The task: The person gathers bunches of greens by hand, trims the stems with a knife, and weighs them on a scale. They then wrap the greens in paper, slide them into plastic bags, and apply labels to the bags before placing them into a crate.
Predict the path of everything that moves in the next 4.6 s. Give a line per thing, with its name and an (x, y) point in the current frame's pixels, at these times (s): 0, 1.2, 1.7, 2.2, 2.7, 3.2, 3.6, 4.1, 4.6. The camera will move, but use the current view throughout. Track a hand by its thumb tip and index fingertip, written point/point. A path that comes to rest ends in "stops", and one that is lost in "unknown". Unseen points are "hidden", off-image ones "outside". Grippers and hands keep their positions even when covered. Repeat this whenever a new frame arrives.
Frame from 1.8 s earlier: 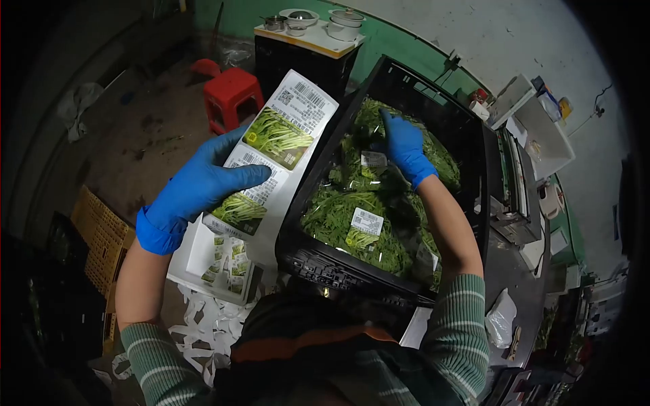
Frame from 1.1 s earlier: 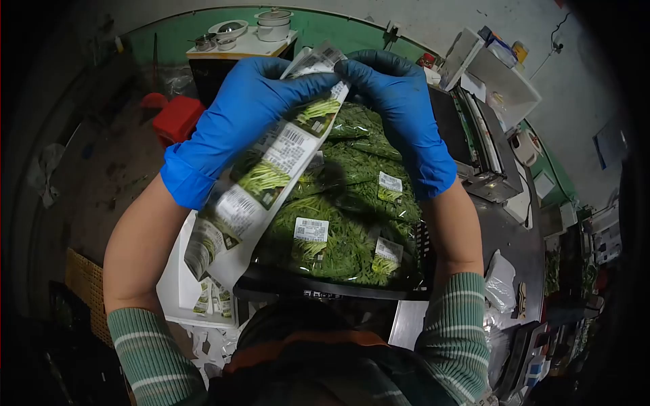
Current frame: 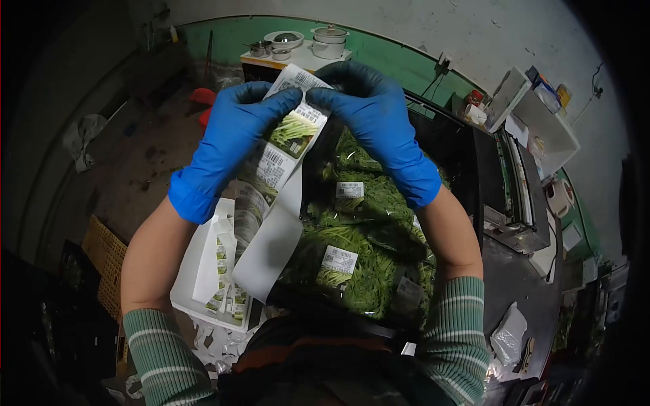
strip of printed vegetable labels: (279, 150) (159, 202) (211, 217) (247, 216) (254, 388) hidden hidden hidden hidden
left hand: (296, 97)/(291, 94) (145, 185)/(152, 163) (195, 193)/(209, 180) (264, 211)/(263, 210) (259, 184)/(274, 166) outside outside outside unknown
right hand: (313, 98)/(319, 79) (165, 165)/(166, 108) (218, 200)/(205, 155) (440, 370)/(449, 357) outside outside outside unknown

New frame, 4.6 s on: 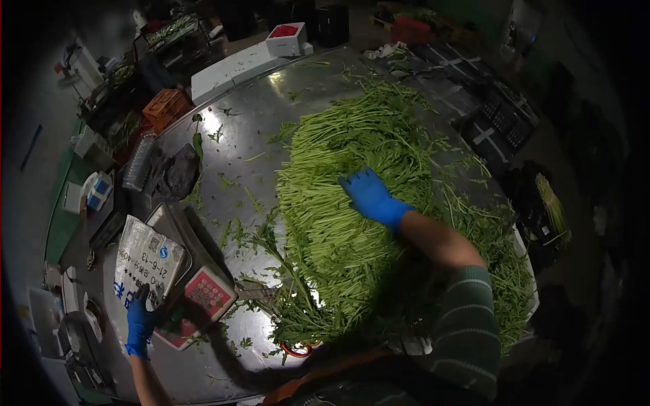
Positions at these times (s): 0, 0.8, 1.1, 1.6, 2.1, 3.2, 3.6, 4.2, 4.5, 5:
white sheet with blue printed characters: (147, 264) (144, 284) stops
bunch of leafy greens: hidden (344, 143) (337, 148) (365, 152) (363, 148) (395, 70) (390, 76) (406, 215) (416, 244) (440, 286)
left hand: (155, 305)/(146, 286) (335, 206)/(326, 158) (335, 213)/(324, 169) (337, 206)/(339, 172) (336, 167)/(322, 148) (350, 110)/(358, 101) (351, 128)/(357, 126) (364, 295)/(358, 252) (368, 318)/(361, 276) (366, 355)/(373, 301)
right hand: (351, 208)/(341, 176) (349, 205)/(339, 176) (347, 198)/(335, 168) (343, 190)/(343, 188) (351, 210)/(344, 207) (341, 173)/(346, 153) (364, 191)/(357, 181) (395, 258)/(379, 242) (386, 289)/(371, 271) (428, 344)/(432, 325)

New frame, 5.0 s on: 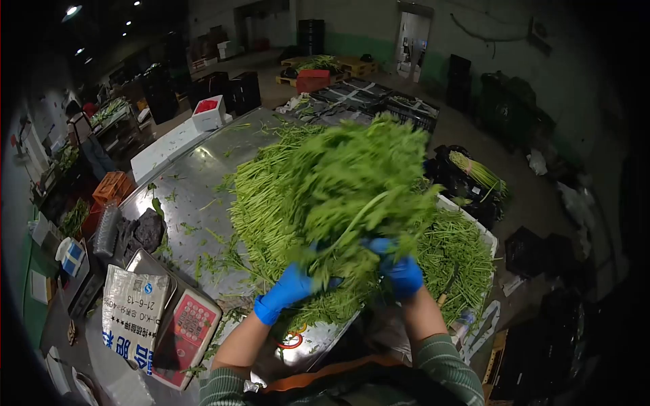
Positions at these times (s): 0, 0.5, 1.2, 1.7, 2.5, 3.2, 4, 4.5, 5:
bunch of leafy greens: (355, 203) (451, 220) (463, 226) (468, 204) (473, 227) (446, 243) (459, 223) (445, 233) (442, 258)
knife with wooden handle: (444, 294) (444, 294) (444, 294) (444, 294) (475, 273) (456, 260) (427, 291) stops
left hand: (334, 278)/(322, 243) (444, 322)/(467, 267) (436, 240)/(436, 231) (462, 208)/(459, 206) (465, 230)/(466, 222) (446, 248)/(446, 246) (467, 210)/(466, 197) (433, 236)/(424, 207) (388, 239)/(388, 223)
right hand: (375, 249)/(369, 235) (464, 220)/(457, 205) (479, 209)/(467, 187) (499, 210)/(514, 190) (468, 279)/(471, 283) (456, 260)/(456, 265) (490, 213)/(488, 200) (450, 243)/(448, 234) (450, 250)/(450, 242)

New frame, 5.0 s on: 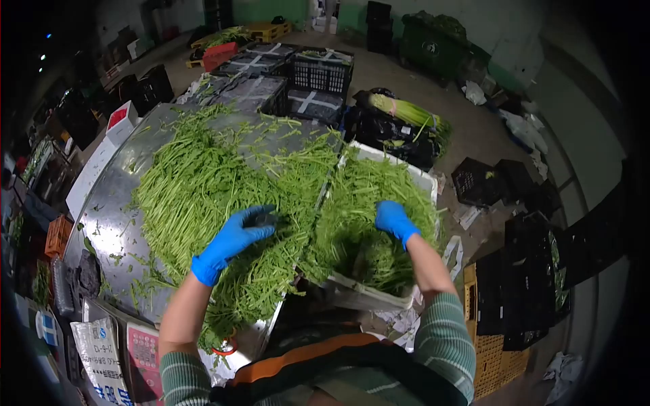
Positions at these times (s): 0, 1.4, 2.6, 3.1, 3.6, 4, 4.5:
bunch of leafy greens: (364, 223) (346, 195) (393, 190) (382, 196) (246, 228) (59, 330) (95, 359)
left hand: (270, 230)/(271, 207) (312, 228)/(297, 187) (302, 187)/(301, 165) (287, 230)/(284, 209) (257, 211)/(258, 195) (73, 327)/(63, 321) (94, 358)/(83, 351)
right hand: (371, 212)/(370, 203) (364, 202)/(369, 189) (393, 204)/(392, 194) (397, 189)/(397, 187) (281, 251)/(267, 223) (223, 252)/(210, 237) (172, 224)/(162, 216)

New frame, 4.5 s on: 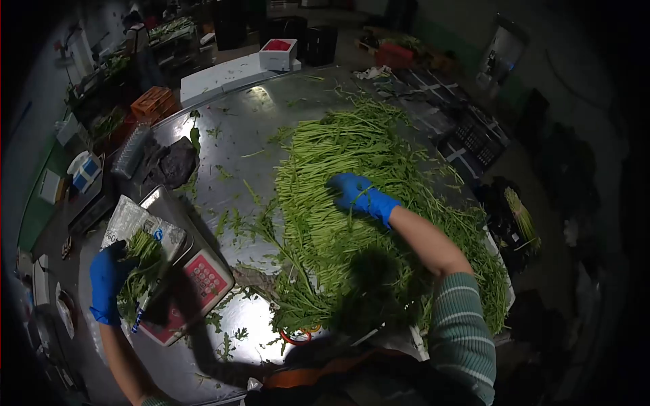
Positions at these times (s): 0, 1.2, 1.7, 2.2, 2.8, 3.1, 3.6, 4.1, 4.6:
bunch of leafy greens: hidden (352, 123) (365, 123) (364, 123) (355, 135) (369, 124) (361, 47) outside (552, 89)
left hand: (134, 262)/(124, 244) (327, 165)/(327, 130) (346, 134)/(334, 126) (336, 135)/(332, 120) (340, 163)/(332, 132) (344, 144)/(340, 126) (310, 61)/(308, 52) outside (515, 64)/(521, 59)
right hand: (337, 200)/(329, 185) (336, 149)/(332, 145) (342, 159)/(335, 153) (331, 164)/(328, 153) (313, 162)/(317, 148) (310, 159)/(315, 147) (313, 155)/(310, 156) (428, 113)/(444, 102) (520, 167)/(500, 137)

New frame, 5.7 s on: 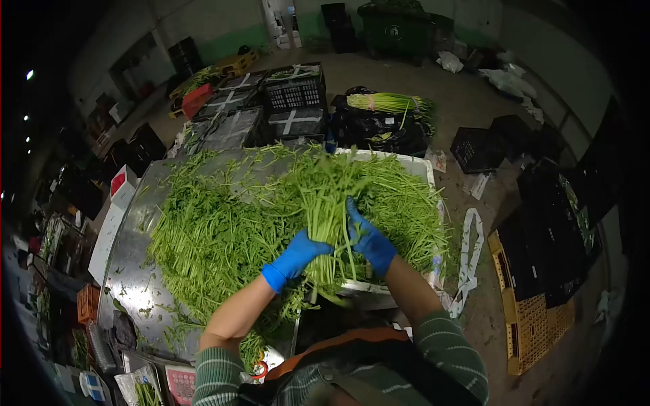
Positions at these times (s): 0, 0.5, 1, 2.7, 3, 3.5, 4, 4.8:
bunch of leafy greens: (325, 208) (360, 197) (378, 193) (343, 268) (314, 201) (387, 146) (386, 203) (375, 201)
knife with wooden handle: hidden hidden hidden (374, 222) (368, 250) (399, 255) (412, 212) (397, 238)
left hand: (330, 247)/(316, 225) (341, 274)/(326, 233) (360, 265)/(342, 227) (321, 259)/(326, 237) (301, 187)/(291, 185) (372, 141)/(364, 139) (387, 201)/(385, 194) (372, 196)/(369, 190)
right hand: (348, 199)/(325, 207) (347, 240)/(344, 228) (365, 245)/(354, 234) (358, 255)/(343, 255) (364, 268)/(369, 269) (389, 274)/(395, 265) (408, 220)/(413, 217) (393, 246)/(400, 252)

